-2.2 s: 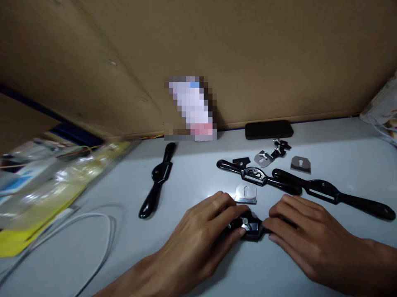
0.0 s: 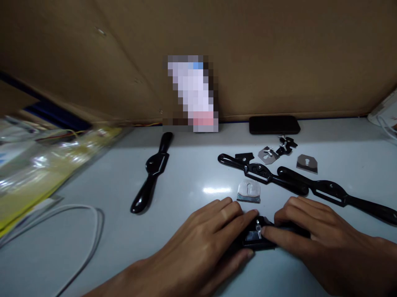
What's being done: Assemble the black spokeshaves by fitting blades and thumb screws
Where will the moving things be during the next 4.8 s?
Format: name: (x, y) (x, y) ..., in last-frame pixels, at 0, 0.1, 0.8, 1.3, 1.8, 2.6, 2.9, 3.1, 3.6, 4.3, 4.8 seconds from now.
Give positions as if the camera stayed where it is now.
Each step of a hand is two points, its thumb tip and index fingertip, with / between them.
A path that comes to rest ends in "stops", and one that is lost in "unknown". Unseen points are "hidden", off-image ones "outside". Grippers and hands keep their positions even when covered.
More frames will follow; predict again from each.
silver thumb screw: (258, 229) (257, 231) (256, 229) (255, 227) (255, 225) (257, 225) (257, 229) (257, 228) (255, 222) (255, 229) (255, 217)
left hand: (248, 244)/(260, 218) (248, 242)/(259, 222) (249, 244)/(262, 217) (249, 242)/(261, 216) (247, 241)/(260, 216) (248, 241)/(259, 215) (246, 241)/(258, 218) (248, 242)/(259, 215) (247, 241)/(260, 214) (247, 242)/(260, 217) (250, 237)/(253, 214)
right hand: (303, 240)/(259, 233) (303, 243)/(255, 220) (303, 243)/(263, 233) (301, 248)/(254, 227) (304, 247)/(252, 233) (302, 240)/(251, 235) (309, 245)/(255, 227) (306, 243)/(259, 224) (304, 245)/(253, 229) (299, 239)/(254, 228) (300, 227)/(260, 214)

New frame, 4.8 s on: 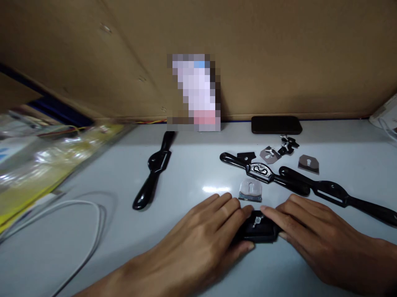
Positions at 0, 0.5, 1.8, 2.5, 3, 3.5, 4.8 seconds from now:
black spokeshave with blade and cap: (259, 228) (258, 222) (258, 219) (260, 224) stops
left hand: (251, 235)/(254, 213) (250, 230)/(238, 232) (248, 230)/(249, 208) (251, 237)/(255, 203) (252, 239)/(254, 206) (252, 239)/(248, 212) (249, 236)/(249, 206)
right hand: (301, 227)/(261, 213) (290, 220)/(267, 215) (289, 218)/(265, 205) (302, 223)/(266, 217) (302, 225)/(262, 218) (293, 225)/(260, 201) (285, 225)/(265, 217)

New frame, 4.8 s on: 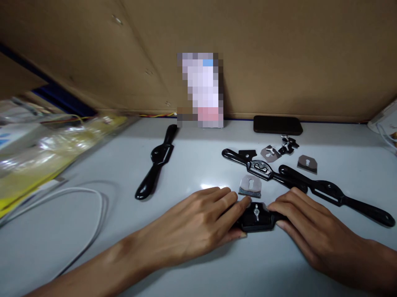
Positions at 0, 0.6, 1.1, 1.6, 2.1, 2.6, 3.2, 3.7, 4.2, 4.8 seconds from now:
left hand: (248, 229)/(249, 201) (247, 226)/(236, 222) (249, 229)/(249, 207) (251, 228)/(250, 206) (250, 227)/(249, 208) (250, 229)/(252, 204) (243, 225)/(254, 203) (253, 234)/(242, 212) (252, 232)/(236, 226) (250, 231)/(235, 223)
right hand: (283, 220)/(264, 212) (288, 219)/(265, 211) (292, 219)/(262, 203) (291, 219)/(266, 216) (299, 224)/(262, 217) (300, 224)/(261, 217) (296, 223)/(256, 199) (294, 221)/(258, 202) (290, 223)/(258, 201) (283, 222)/(267, 221)

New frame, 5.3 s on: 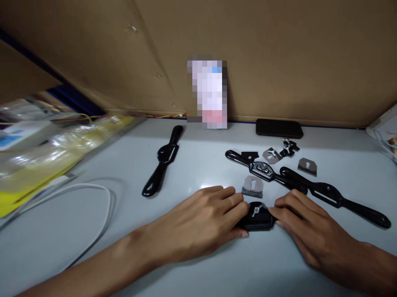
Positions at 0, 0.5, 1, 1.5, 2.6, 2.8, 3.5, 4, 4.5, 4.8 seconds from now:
black spokeshave with blade and cap: (257, 216) (257, 216) (258, 215) (258, 216) (255, 216) (255, 216) (245, 207) (240, 203) (239, 208) (238, 207)
black spokeshave body: (167, 153) (167, 153) (167, 153) (167, 153) (167, 153) (167, 153) (167, 153) (167, 153) (162, 159) (155, 140)
left hand: (252, 229)/(238, 221) (250, 230)/(238, 222) (250, 225)/(238, 225) (251, 226)/(238, 224) (247, 227)/(241, 216) (247, 227)/(240, 215) (228, 211)/(249, 192) (236, 201)/(243, 181) (176, 147)/(171, 138) (175, 135)/(178, 127)
right hand: (293, 219)/(269, 222) (292, 217)/(269, 223) (291, 219)/(257, 200) (293, 222)/(256, 203) (280, 219)/(263, 215) (281, 220)/(264, 215) (282, 233)/(266, 216) (272, 236)/(264, 221) (285, 232)/(265, 216) (287, 228)/(265, 213)

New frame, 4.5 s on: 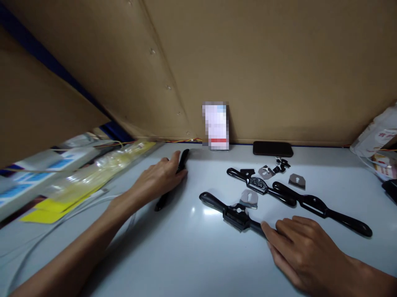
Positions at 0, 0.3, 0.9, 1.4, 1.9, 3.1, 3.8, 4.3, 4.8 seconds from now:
black spokeshave with blade and cap: (236, 219) (236, 218) (175, 178) stops
black spokeshave body: (174, 177) (173, 161) (214, 196) (239, 230) (257, 230) (263, 242) (263, 239) stops
black spokeshave body: (314, 205) (314, 205) (314, 205) (314, 207) (315, 202) (316, 201) (316, 201) (311, 197) (309, 197)
slotted steel blade: (249, 199) (249, 199) (249, 199) (249, 199) (249, 199) (271, 209) (264, 233) stops
left hand: (186, 167)/(182, 159) (187, 157)/(189, 151) (222, 195)/(239, 178) (239, 237)/(254, 214) (237, 233)/(239, 229) (239, 234)/(250, 234) (239, 234)/(249, 233) (241, 238)/(255, 227) (241, 240)/(261, 221)
right hand: (276, 240)/(259, 226) (280, 239)/(259, 224) (278, 240)/(259, 245) (280, 202)/(274, 194) (277, 215)/(267, 211) (275, 209)/(275, 202) (274, 227)/(272, 231) (288, 187)/(285, 194) (281, 199)/(268, 195)

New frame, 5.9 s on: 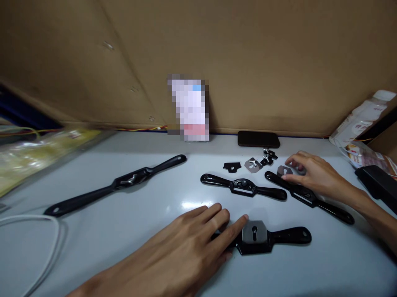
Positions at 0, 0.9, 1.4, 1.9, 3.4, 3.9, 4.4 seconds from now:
slotted steel blade: (287, 172) (280, 179) hidden hidden hidden (296, 176) (296, 176)
silver thumb screw: (269, 158) (269, 158) (269, 158) (275, 169) (268, 190) (266, 198) (264, 223)
small black cap plate: (264, 162) (264, 162) (264, 162) (281, 174) (280, 169) stops
left hand: (228, 243)/(251, 220) (224, 240)/(234, 239) (221, 240)/(230, 244) (221, 241)/(232, 242) (220, 240)/(234, 240) (221, 240)/(232, 243) (214, 240)/(231, 247)
right hand: (283, 174)/(287, 168) (282, 172)/(282, 174) (285, 164)/(273, 155) (281, 169)/(277, 173) (269, 194)/(267, 195) (268, 199)/(264, 205) (291, 162)/(288, 162)

